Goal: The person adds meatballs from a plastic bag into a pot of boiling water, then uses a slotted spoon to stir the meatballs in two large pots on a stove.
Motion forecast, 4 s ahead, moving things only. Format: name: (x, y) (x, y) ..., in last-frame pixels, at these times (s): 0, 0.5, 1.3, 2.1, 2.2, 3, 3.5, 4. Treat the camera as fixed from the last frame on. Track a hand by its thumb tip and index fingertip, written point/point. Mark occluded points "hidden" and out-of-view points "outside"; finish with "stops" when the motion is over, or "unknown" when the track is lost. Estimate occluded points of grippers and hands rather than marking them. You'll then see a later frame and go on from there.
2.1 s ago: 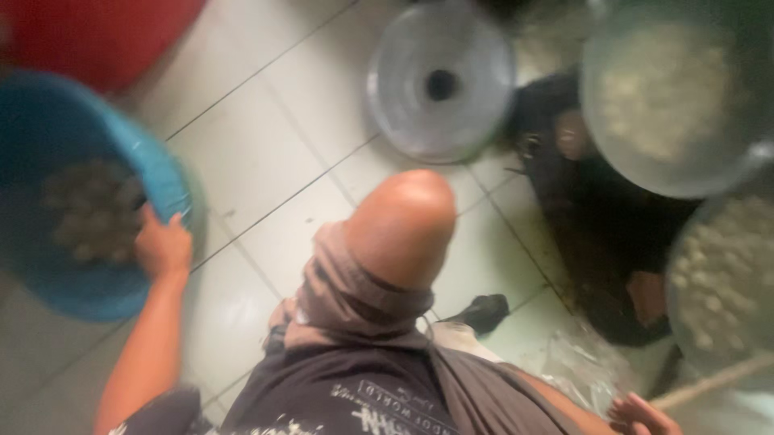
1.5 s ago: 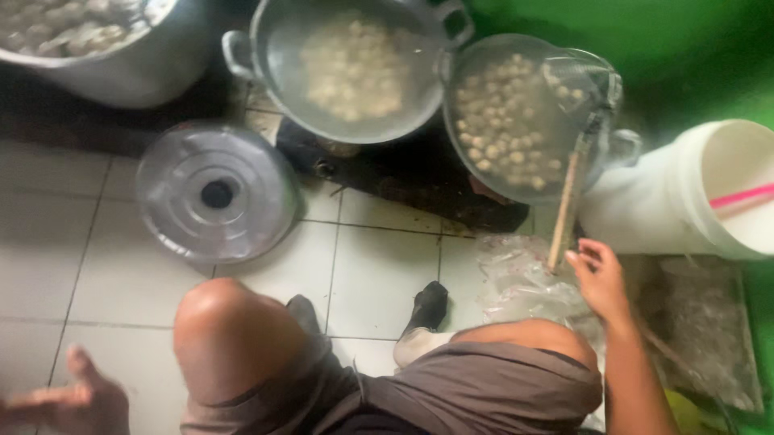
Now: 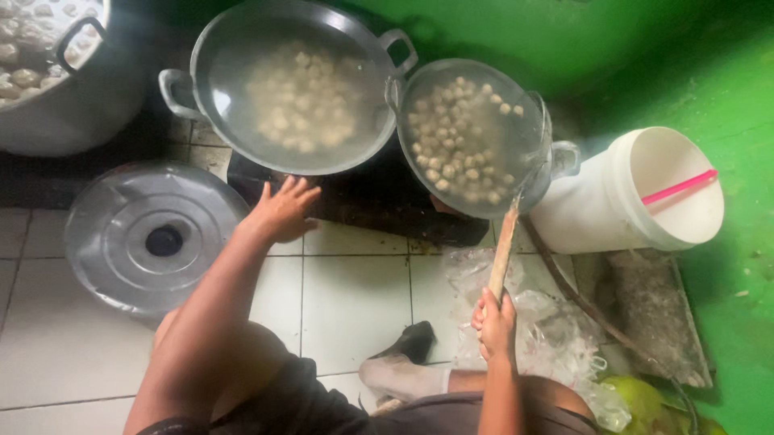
wire skimmer with wooden handle: (516, 203) (506, 200) (564, 184) (531, 208) (534, 210) (532, 192) (514, 185) (521, 194)
left hand: (316, 225)/(315, 189) (339, 228)/(341, 199) (406, 223)/(408, 165) (399, 218)/(400, 174) (396, 219)/(399, 171) (378, 220)/(392, 177) (385, 219)/(399, 180) (368, 249)/(374, 221)
right hand: (486, 290)/(486, 293) (479, 302)/(476, 289) (553, 280)/(554, 285) (540, 305)/(534, 301) (544, 309)/(543, 315) (538, 272)/(536, 272) (530, 280)/(528, 268) (537, 297)/(552, 281)

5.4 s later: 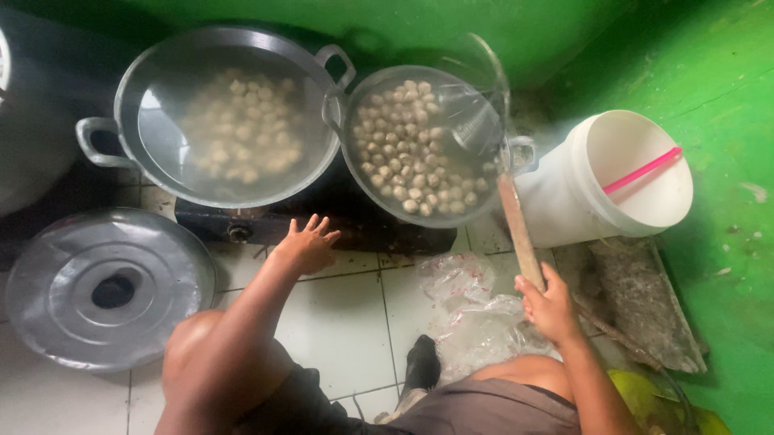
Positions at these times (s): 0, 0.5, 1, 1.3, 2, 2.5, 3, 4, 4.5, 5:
wire skimmer with wooden handle: (504, 176) (514, 184) (499, 173) (506, 171) (500, 188) (499, 174) (521, 180) (506, 169) (510, 185) (488, 182)

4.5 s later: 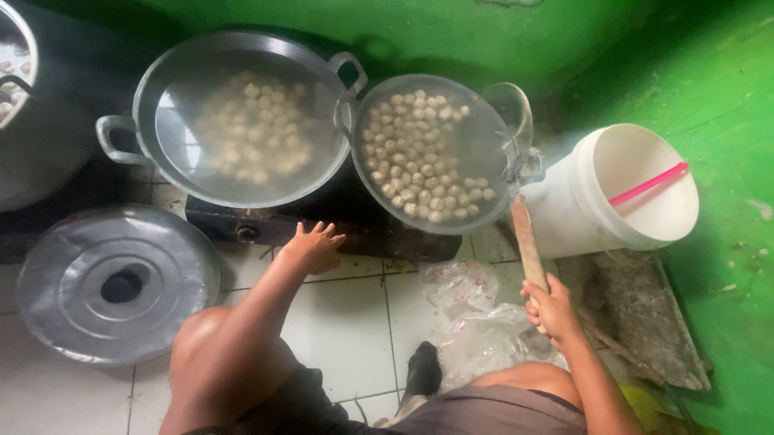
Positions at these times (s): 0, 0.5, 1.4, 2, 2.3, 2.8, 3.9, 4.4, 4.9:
wire skimmer with wooden handle: (515, 196) (493, 192) (524, 181) (496, 195) (498, 188) (495, 181) (502, 186) (502, 177) (518, 192)

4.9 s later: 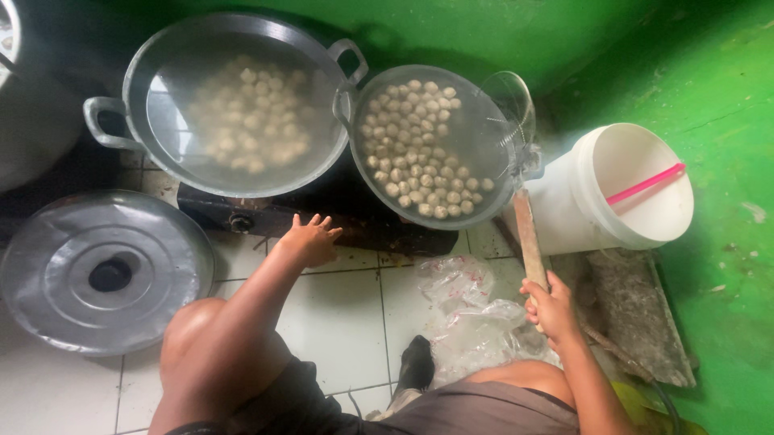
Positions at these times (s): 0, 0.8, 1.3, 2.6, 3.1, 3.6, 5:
wire skimmer with wooden handle: (519, 188) (504, 176) (531, 183) (497, 182) (486, 174) (518, 187) (486, 181)
right hand: (525, 282)/(527, 282) (526, 285)/(524, 286) (532, 278)/(533, 279) (523, 290)/(520, 290) (512, 289)/(511, 288) (522, 277)/(524, 281) (513, 292)/(514, 289)

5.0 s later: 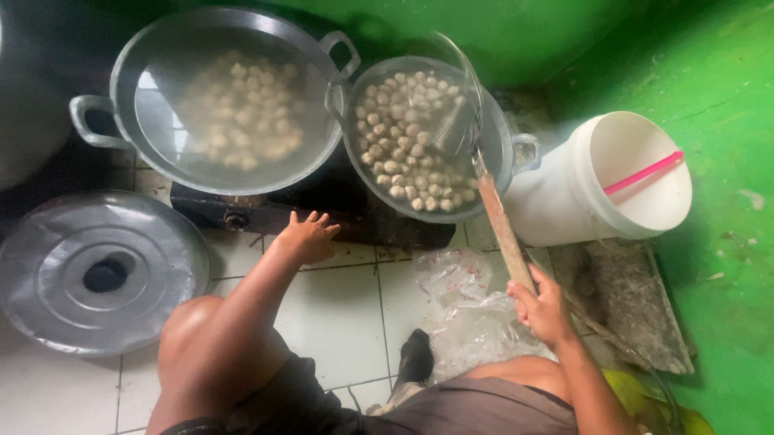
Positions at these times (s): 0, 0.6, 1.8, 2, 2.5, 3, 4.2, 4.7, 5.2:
wire skimmer with wooden handle: (481, 173) (520, 182) (519, 179) (513, 184) (496, 188) (483, 179) (512, 184) (501, 183) (490, 174)
left hand: (334, 254)/(338, 225) (330, 255)/(334, 224) (328, 256)/(333, 225) (328, 254)/(334, 225) (333, 255)/(338, 224) (345, 251)/(348, 213) (337, 253)/(340, 219) (339, 250)/(343, 209) (340, 251)/(343, 211)
right hand: (510, 284)/(511, 281) (528, 275)/(529, 275) (526, 274)/(527, 278) (529, 275)/(526, 275) (528, 279)/(515, 268) (513, 288)/(512, 289) (526, 274)/(525, 274) (531, 276)/(515, 266) (514, 286)/(515, 286)

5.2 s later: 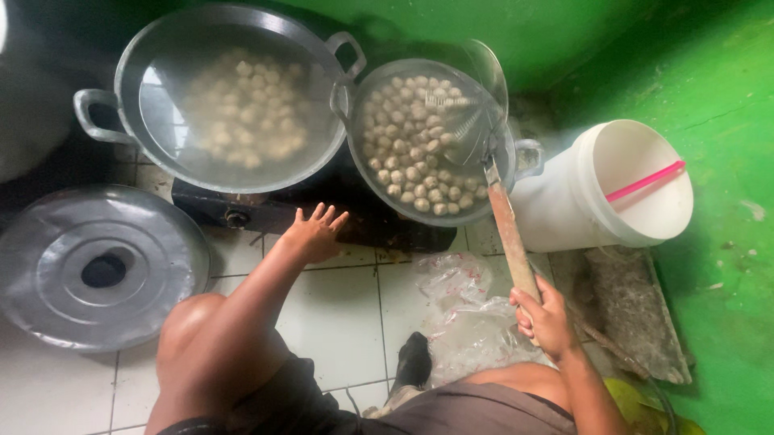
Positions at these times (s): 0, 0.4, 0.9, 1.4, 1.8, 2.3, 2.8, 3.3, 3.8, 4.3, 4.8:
wire skimmer with wooden handle: (493, 179) (529, 162) (513, 188) (495, 203) (483, 206) (496, 193) (492, 185) (503, 170) (525, 186) (520, 192) (509, 193)
right hand: (515, 292)/(516, 292) (527, 280)/(528, 274) (522, 275)/(522, 280) (515, 288)/(505, 288) (504, 287)/(495, 287) (506, 290)/(509, 294) (502, 291)/(503, 287) (505, 284)/(510, 279) (518, 281)/(521, 285) (519, 280)/(523, 288) (515, 280)/(516, 288)

